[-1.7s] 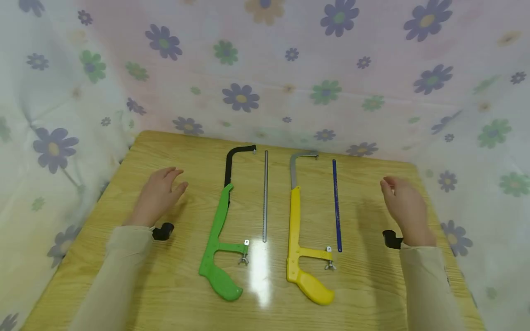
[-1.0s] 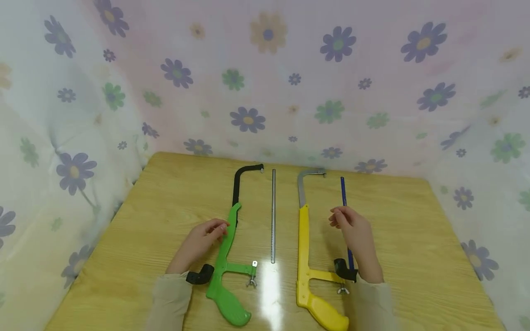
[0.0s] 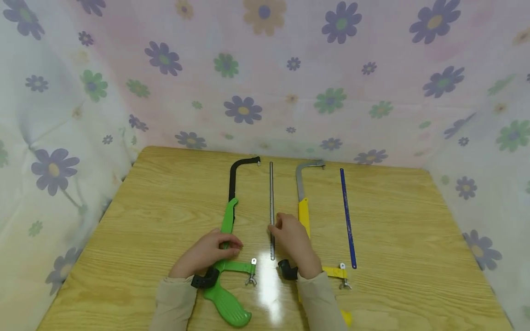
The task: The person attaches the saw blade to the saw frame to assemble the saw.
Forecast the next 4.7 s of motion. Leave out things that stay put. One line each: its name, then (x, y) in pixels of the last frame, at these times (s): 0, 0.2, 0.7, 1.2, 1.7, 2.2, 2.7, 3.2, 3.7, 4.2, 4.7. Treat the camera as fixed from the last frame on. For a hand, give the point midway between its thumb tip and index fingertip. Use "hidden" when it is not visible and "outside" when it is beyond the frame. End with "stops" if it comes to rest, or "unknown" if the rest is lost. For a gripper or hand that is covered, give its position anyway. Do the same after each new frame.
gray metal saw blade: (272, 210) (272, 210) (273, 209) (274, 208) (275, 209) (275, 209) (278, 209) stops

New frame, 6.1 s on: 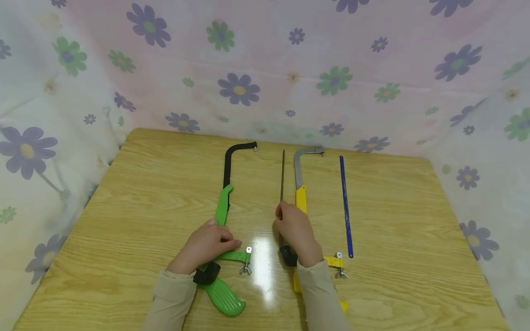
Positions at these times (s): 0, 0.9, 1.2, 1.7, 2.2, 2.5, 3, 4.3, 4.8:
gray metal saw blade: (282, 198) (272, 202) (272, 203) (266, 201) (261, 201) (258, 201) (256, 203) (251, 198) (252, 198)
right hand: (284, 219) (270, 216) (267, 217) (262, 215) (259, 209) (258, 208) (255, 212) (256, 204) (259, 202)

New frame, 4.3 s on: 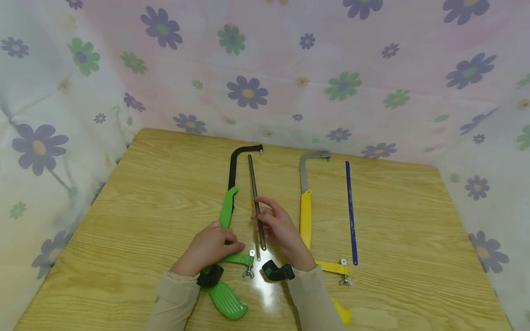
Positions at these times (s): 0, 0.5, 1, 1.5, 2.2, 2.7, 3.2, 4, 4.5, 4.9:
left hand: (245, 251) (244, 251) (236, 234) (232, 216) (233, 206) (236, 206) (234, 205) stops
right hand: (261, 207) (264, 205) (266, 203) (270, 200) (270, 202) (269, 201) (266, 203) (263, 205) (262, 205) (260, 212)

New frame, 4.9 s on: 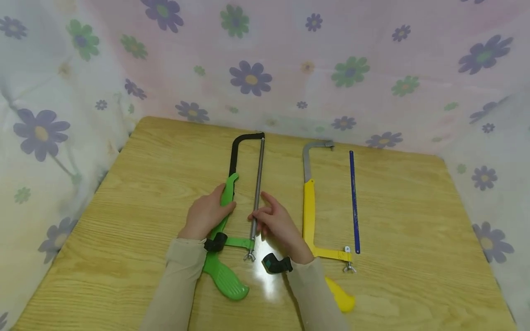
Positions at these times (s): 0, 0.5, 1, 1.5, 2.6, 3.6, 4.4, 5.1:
left hand: (234, 193) (234, 193) (235, 194) (235, 193) (234, 194) (233, 196) (233, 210) (233, 208)
right hand: (263, 202) (260, 214) (258, 218) (257, 219) (259, 259) (259, 267) stops

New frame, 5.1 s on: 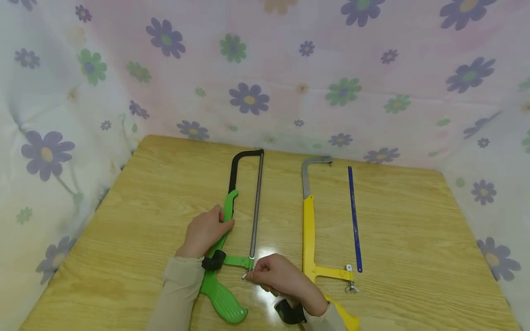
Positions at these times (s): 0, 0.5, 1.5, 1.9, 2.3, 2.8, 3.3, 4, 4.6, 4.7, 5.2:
left hand: (232, 223) (232, 221) (233, 211) stops

